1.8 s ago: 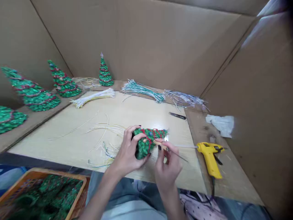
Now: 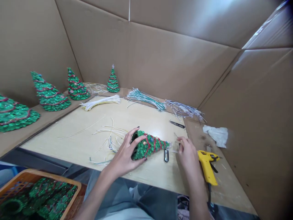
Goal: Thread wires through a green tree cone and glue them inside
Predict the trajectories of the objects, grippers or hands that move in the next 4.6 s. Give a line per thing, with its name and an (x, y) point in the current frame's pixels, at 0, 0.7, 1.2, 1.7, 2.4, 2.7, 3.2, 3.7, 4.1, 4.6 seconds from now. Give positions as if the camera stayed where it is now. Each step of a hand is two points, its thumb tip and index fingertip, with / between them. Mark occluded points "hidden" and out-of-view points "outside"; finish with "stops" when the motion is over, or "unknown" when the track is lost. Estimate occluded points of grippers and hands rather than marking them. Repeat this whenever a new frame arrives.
green tree cone with red garland: (148, 144) (152, 145) (152, 145) (151, 143) (150, 136) stops
awl with wooden handle: (177, 138) (171, 138) stops
yellow and white wire pair with LED: (83, 130) (83, 130) (83, 130) (83, 130) (83, 130) (90, 126) (100, 121) (94, 106) (126, 120) (164, 147)
left hand: (143, 157)/(146, 138) (140, 156)/(140, 145) (139, 157)/(143, 148) (141, 155)/(145, 141) (131, 133)/(131, 116) (110, 120)/(110, 120) (99, 119)/(96, 123) (94, 106)/(94, 106) (119, 121)/(119, 120) (149, 146)/(148, 145)
right hand: (183, 145)/(177, 140) (156, 163)/(151, 155) (155, 169)/(150, 158) (159, 168)/(155, 156) (158, 164)/(154, 154) (157, 164)/(152, 155) (155, 164)/(151, 157) (155, 164)/(149, 157) (150, 150)/(146, 143) (160, 141)/(156, 141)

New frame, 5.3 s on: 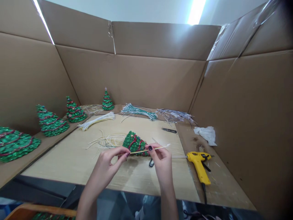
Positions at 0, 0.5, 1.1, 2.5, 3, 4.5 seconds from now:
green tree cone with red garland: (136, 145) (136, 145) (138, 146) (139, 150) stops
yellow and white wire pair with LED: (146, 150) (139, 152) (166, 151) (159, 144) (157, 145) (180, 147)
left hand: (129, 154)/(130, 156) (118, 154)/(118, 155) (126, 148)/(127, 147) (134, 157)/(134, 156) (134, 157)/(135, 156) (136, 153)/(139, 150)
right hand: (148, 146)/(144, 148) (146, 147)/(143, 151) (161, 144)/(165, 145) (157, 145)/(155, 147) (157, 143)/(156, 146) (178, 144)/(177, 144)

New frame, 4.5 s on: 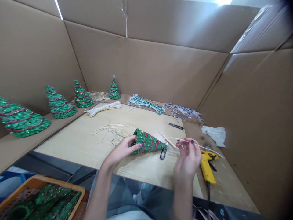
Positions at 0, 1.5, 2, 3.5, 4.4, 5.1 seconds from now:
green tree cone with red garland: (147, 142) (133, 123) (140, 134) hidden (147, 137) (148, 137)
yellow and white wire pair with LED: (195, 144) (195, 145) (166, 141) (175, 144) (179, 156) (161, 169)
left hand: (144, 145)/(146, 142) (117, 122)/(121, 115) (129, 133)/(133, 127) unknown
right hand: (189, 141)/(187, 141) (188, 142)/(189, 141) (159, 137)/(159, 138) (162, 140)/(159, 139) (159, 139)/(156, 138) (153, 139)/(151, 140)

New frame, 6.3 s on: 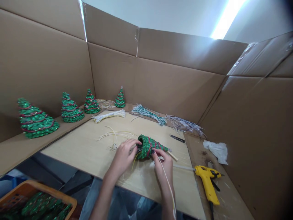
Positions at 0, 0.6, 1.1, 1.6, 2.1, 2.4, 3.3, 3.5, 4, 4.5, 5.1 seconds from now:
yellow and white wire pair with LED: (167, 178) (166, 175) (171, 165) (176, 158) (164, 150) (145, 146) (142, 146) (139, 147) (139, 159) (134, 166) (133, 165)
left hand: (138, 147)/(142, 146) (145, 150)/(147, 148) (146, 150)/(148, 148) (146, 150)/(147, 150) (139, 145)/(141, 150) (130, 140)/(129, 146) (141, 144)/(142, 150) (141, 146)/(140, 154) (142, 150)/(140, 157) (145, 153)/(140, 161) (144, 151)/(141, 160)
right hand: (154, 151)/(151, 151) (155, 150)/(154, 154) (152, 147)/(151, 151) (163, 148)/(164, 152) (170, 148)/(169, 150) (159, 148)/(158, 149) (158, 150)/(156, 151) (157, 149)/(155, 150) (156, 148)/(153, 149) (202, 177)/(205, 179) (157, 148)/(154, 147)

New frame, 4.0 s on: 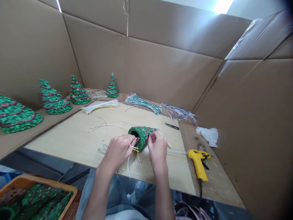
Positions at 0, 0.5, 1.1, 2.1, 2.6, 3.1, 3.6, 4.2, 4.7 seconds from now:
yellow and white wire pair with LED: (134, 147) (128, 155) (128, 153) (133, 159) (131, 158) (134, 160) (140, 162) (141, 164) (141, 165)
yellow hot glue gun: (199, 161) (198, 159) (197, 161) (197, 161) (197, 158) (216, 164) (178, 154) (166, 153) (166, 154)
left hand: (135, 139)/(134, 146) (139, 141)/(134, 149) (138, 140)/(136, 148) (141, 142)/(138, 149) (145, 145)/(137, 149) (148, 146)/(137, 150) (148, 146)/(140, 151) (150, 149)/(141, 153) (149, 150)/(141, 154)
right hand: (150, 136)/(147, 137) (193, 159)/(196, 160) (152, 136)/(148, 136) (150, 133)/(148, 134) (196, 163)/(202, 165) (213, 165)/(212, 166) (172, 155)/(170, 156) (159, 157)/(160, 158) (158, 157)/(161, 160)

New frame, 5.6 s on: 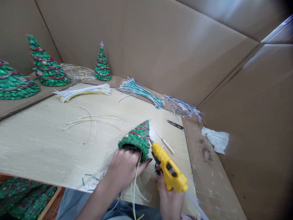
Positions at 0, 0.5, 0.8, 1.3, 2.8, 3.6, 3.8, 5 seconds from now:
yellow and white wire pair with LED: (136, 179) (135, 180) (135, 180) (135, 180) (119, 185) (103, 182) (105, 180) (106, 182)
yellow hot glue gun: (169, 169) (169, 170) (170, 169) (169, 169) (203, 168) (208, 171) stops
left hand: (148, 159)/(137, 161) (148, 158)/(137, 161) (148, 158)/(138, 161) (148, 158)/(137, 161) (134, 150)/(132, 157) (119, 151)/(119, 155) (120, 153)/(121, 156) (120, 152)/(124, 149)
right hand: (159, 171)/(161, 170) (160, 172)/(160, 169) (160, 171)/(160, 169) (160, 170)/(160, 170) (199, 172)/(205, 172) (141, 162)/(145, 141) stops

